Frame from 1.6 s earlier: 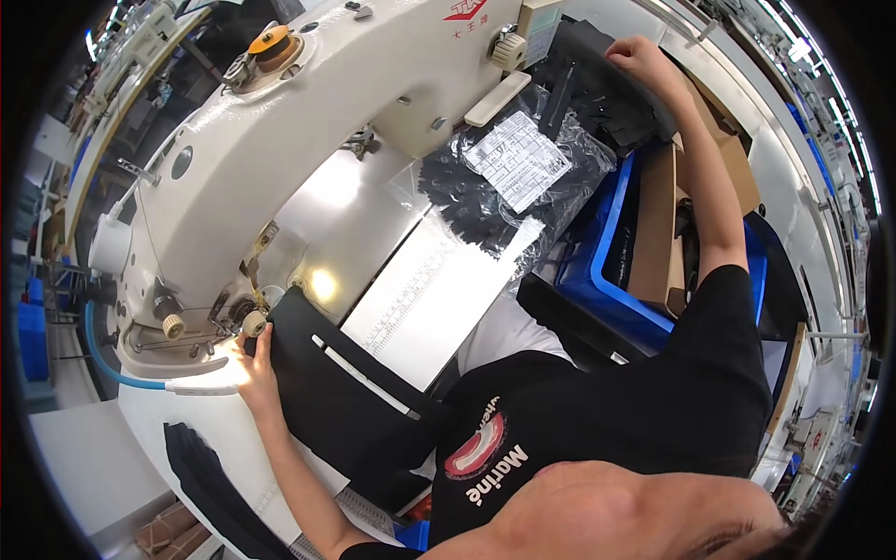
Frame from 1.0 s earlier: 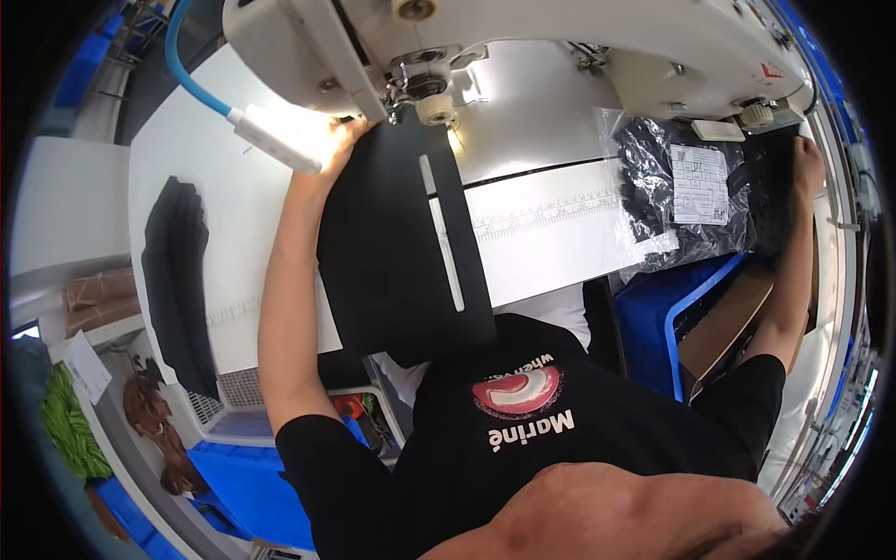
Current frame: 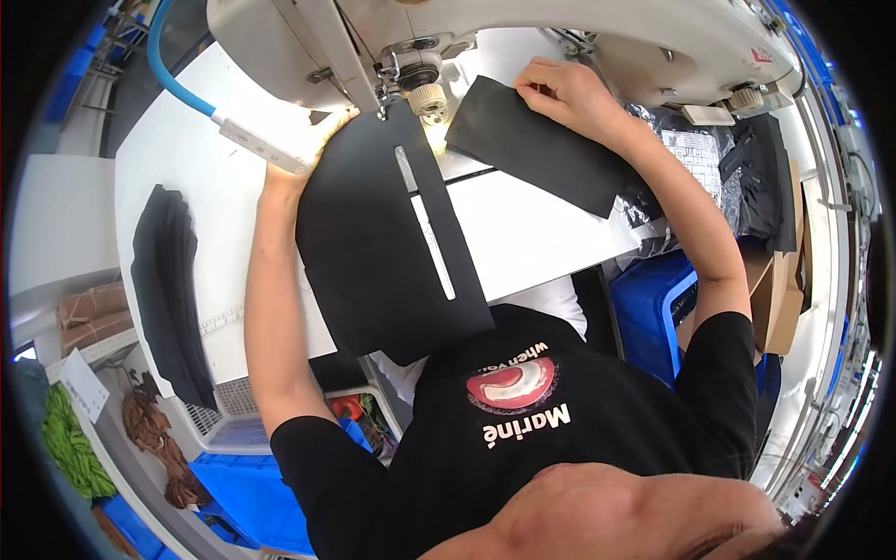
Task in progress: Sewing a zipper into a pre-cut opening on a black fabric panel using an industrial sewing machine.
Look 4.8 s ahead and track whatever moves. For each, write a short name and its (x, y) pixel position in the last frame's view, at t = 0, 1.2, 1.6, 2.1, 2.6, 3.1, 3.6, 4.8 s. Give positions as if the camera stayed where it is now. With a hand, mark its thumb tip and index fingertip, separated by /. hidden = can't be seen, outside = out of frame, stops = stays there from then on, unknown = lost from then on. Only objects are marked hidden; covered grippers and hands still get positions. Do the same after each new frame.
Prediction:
black fabric panel with slot: (388, 238) (403, 270) stops
rectangular black lining piece: (539, 147) (534, 199) (527, 201) (531, 209) (492, 206) (495, 207) (506, 206) (517, 223)
black zipper: hidden hidden hidden hidden (718, 153) (716, 139) (606, 322) (474, 218)
left hand: (338, 119)/(344, 107) (468, 186)/(465, 180) (456, 206)/(477, 192) (475, 235)/(463, 197) (457, 180)/(472, 137) (464, 185)/(463, 144) (471, 181)/(474, 144) (460, 170)/(465, 166)
right hand: (523, 91)/(523, 88) (600, 233)/(606, 235) (580, 246)/(581, 216) (594, 278)/(584, 262) (753, 141)/(750, 128) (746, 138)/(738, 121) (638, 259)/(629, 263) (506, 160)/(498, 146)

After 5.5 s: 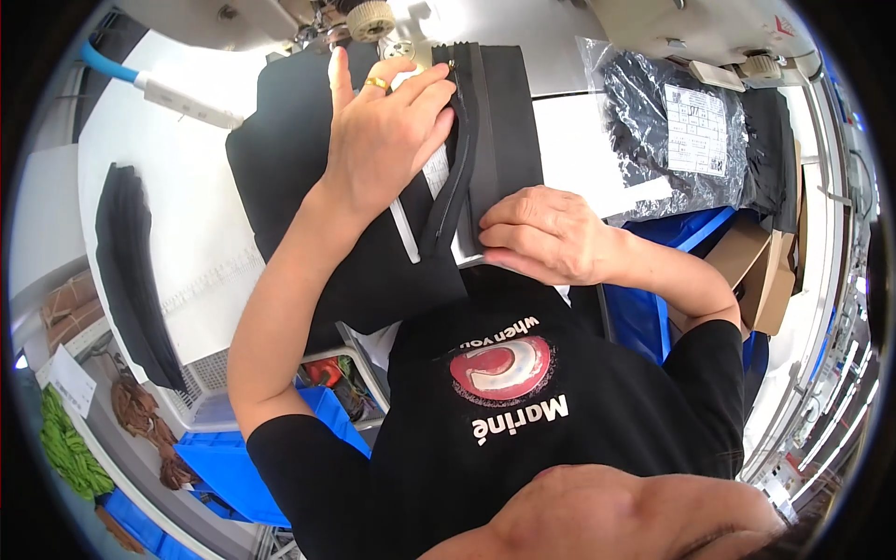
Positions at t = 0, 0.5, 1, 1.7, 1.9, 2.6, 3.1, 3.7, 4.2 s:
black fabric panel with slot: (350, 231) (350, 231) (350, 231) (350, 231) (350, 231) (350, 231) (350, 231) (326, 193) (308, 217)
rectangular black lining piece: (501, 147) (507, 144) (507, 146) (508, 138) (511, 135) (514, 171) (514, 171) (503, 170) (457, 209)
black zipper: (461, 161) (477, 144) (471, 150) (472, 158) (471, 150) (472, 165) (471, 165) (469, 155) (402, 177)
left hand: (436, 110)/(445, 88) (429, 102)/(446, 85) (455, 133)/(448, 87) (457, 149)/(445, 91) (456, 148)/(446, 90) (457, 155)/(450, 94) (456, 158)/(446, 89) (375, 293)/(388, 258) (361, 315)/(372, 274)
right hand: (497, 269)/(490, 242) (507, 249)/(492, 236) (507, 242)/(486, 226) (514, 242)/(502, 219) (512, 227)/(499, 208) (476, 115)/(471, 86) (477, 120)/(470, 85) (479, 118)/(464, 77) (415, 149)/(386, 115)

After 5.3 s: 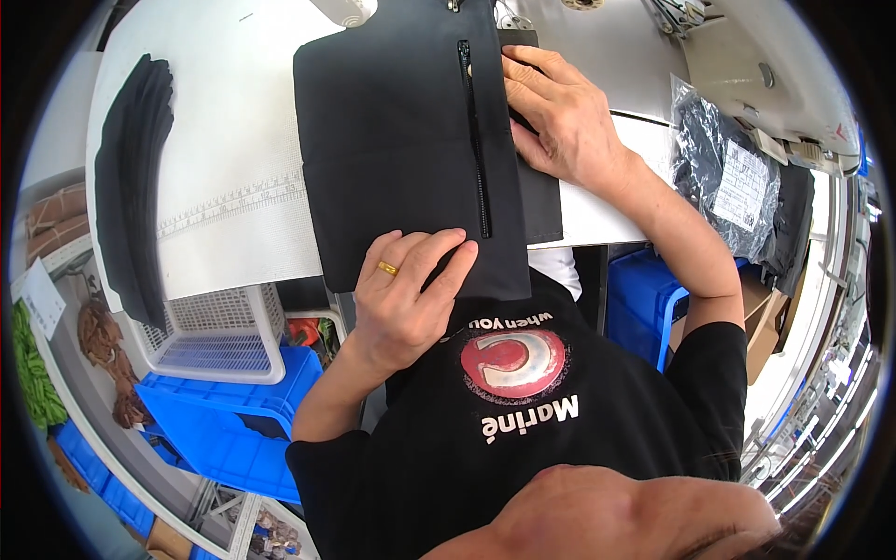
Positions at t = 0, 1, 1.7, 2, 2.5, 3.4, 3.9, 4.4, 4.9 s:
black fabric panel with slot: (409, 157) (413, 144) (426, 158) (427, 157) (427, 160) (429, 155) (432, 155) (419, 136) (434, 133)
rectangular black lining piece: (536, 185) (536, 184) (534, 186) (534, 186) (535, 189) (532, 138) (535, 160) (519, 108) (539, 105)
black zipper: (476, 147) (474, 144) (474, 145) (474, 144) (472, 146) (474, 148) (474, 144) (462, 113) (480, 107)
left hand: (435, 282)/(469, 244) (464, 295)/(461, 248) (445, 90)/(453, 62) (443, 91)/(458, 65) (458, 119)/(459, 71) (454, 119)/(455, 72) (452, 118)/(455, 67) (459, 86)/(453, 42) (457, 85)/(451, 39)
right hand: (506, 116)/(497, 80) (502, 116)/(499, 82) (499, 121)/(493, 84) (497, 120)/(492, 84) (498, 126)/(488, 82) (497, 57)/(498, 30) (477, 104)/(479, 40) (764, 127)/(767, 82) unknown

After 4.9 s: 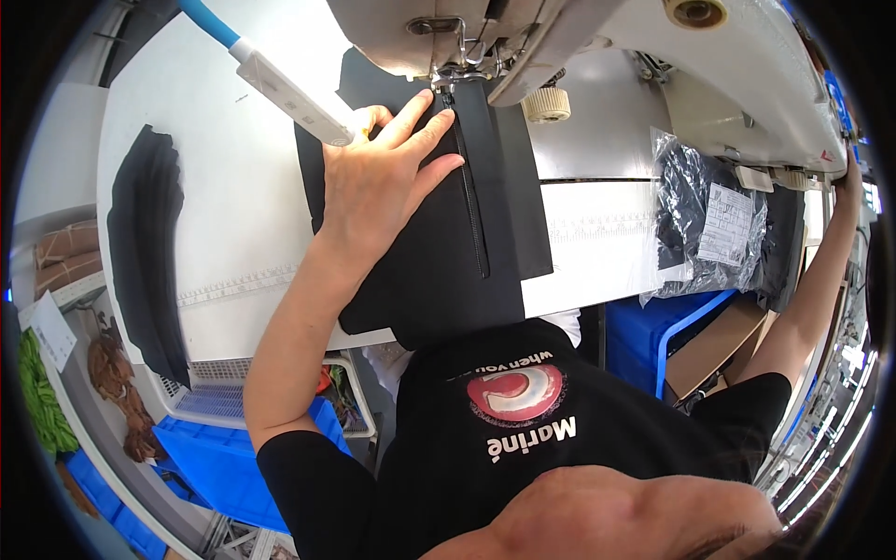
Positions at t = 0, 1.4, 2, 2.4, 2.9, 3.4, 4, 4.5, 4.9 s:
black fabric panel with slot: (427, 217) (429, 220) (432, 217) (430, 223) (424, 208) (424, 207) (408, 166) (405, 185) (395, 161)
rectangular black lining piece: (521, 189) (523, 196) (532, 197) (525, 212) (520, 200) (518, 205) (512, 167) (512, 179) (512, 189)
black zipper: (469, 189) (468, 192) (474, 190) (470, 200) (464, 180) (461, 161) (457, 157) (456, 160) (455, 175)
left hand: (448, 167)/(439, 122) (464, 178)/(447, 120) (462, 170)/(451, 113) (465, 186)/(445, 132) (457, 165)/(443, 112) (457, 167)/(443, 121) (460, 289)/(450, 203) (459, 312)/(457, 251) (434, 218)/(433, 201)

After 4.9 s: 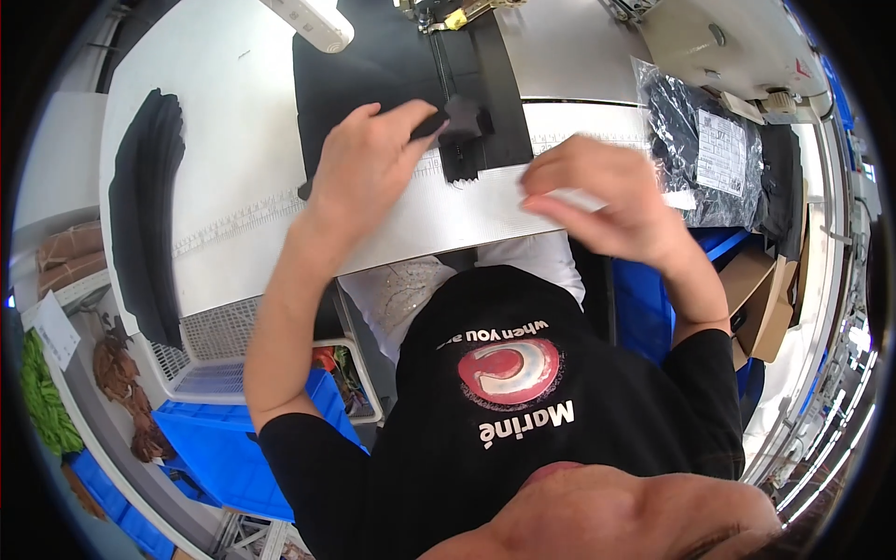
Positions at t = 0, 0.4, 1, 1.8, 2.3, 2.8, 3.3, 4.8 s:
black fabric panel with slot: (392, 81) (394, 71) (402, 106) (403, 108) (404, 106) (416, 119) (422, 119) (387, 41)
rectangular black lining piece: (504, 98) (504, 98) (504, 98) (504, 98) (509, 69) (505, 69) (499, 58) (483, 41)
black zipper: (451, 91) (450, 72) (455, 89) (455, 90) (453, 79) (452, 80) (448, 68) (435, 45)
left hand: (432, 133)/(430, 119) (447, 105)/(404, 114) (433, 212)/(459, 166) (440, 214)/(455, 172) (468, 231)/(453, 169) (433, 87)/(434, 66) (438, 99)/(430, 66) (442, 97)/(435, 60)
right hand: (534, 191)/(531, 171) (484, 175)/(470, 154) (488, 234)/(474, 204) (483, 240)/(475, 211) (494, 186)/(465, 151) (493, 190)/(465, 156) (489, 178)/(460, 138) (493, 41)/(482, 40)

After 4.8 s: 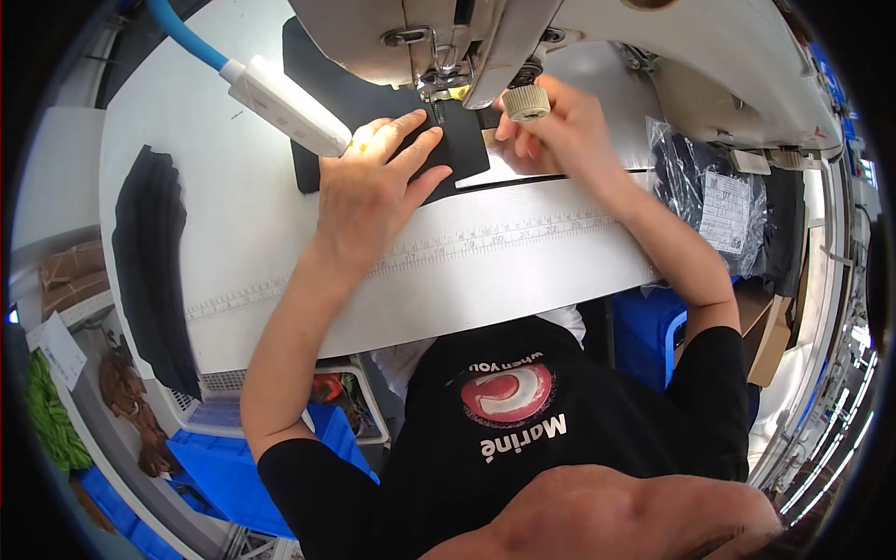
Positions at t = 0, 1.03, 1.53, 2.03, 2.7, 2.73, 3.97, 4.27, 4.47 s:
black fabric panel with slot: (385, 109) (424, 121) (480, 88) (487, 80) (479, 80) (479, 80) (481, 80) (493, 78) (486, 76)
rectangular black lining piece: (489, 119) (482, 126) (537, 125) (531, 129) stops
black zipper: (437, 112) (503, 86) (534, 76) (525, 78) (524, 73) (524, 74) (526, 75) (531, 75) (522, 75)
left hand: (444, 171)/(437, 132) (431, 154)/(422, 115) (421, 144)/(422, 113) (417, 136)/(426, 112) stops
right hand: (498, 111)/(487, 104) (465, 136)/(475, 108) (815, 181)/(825, 154) (841, 164)/(833, 144) unknown

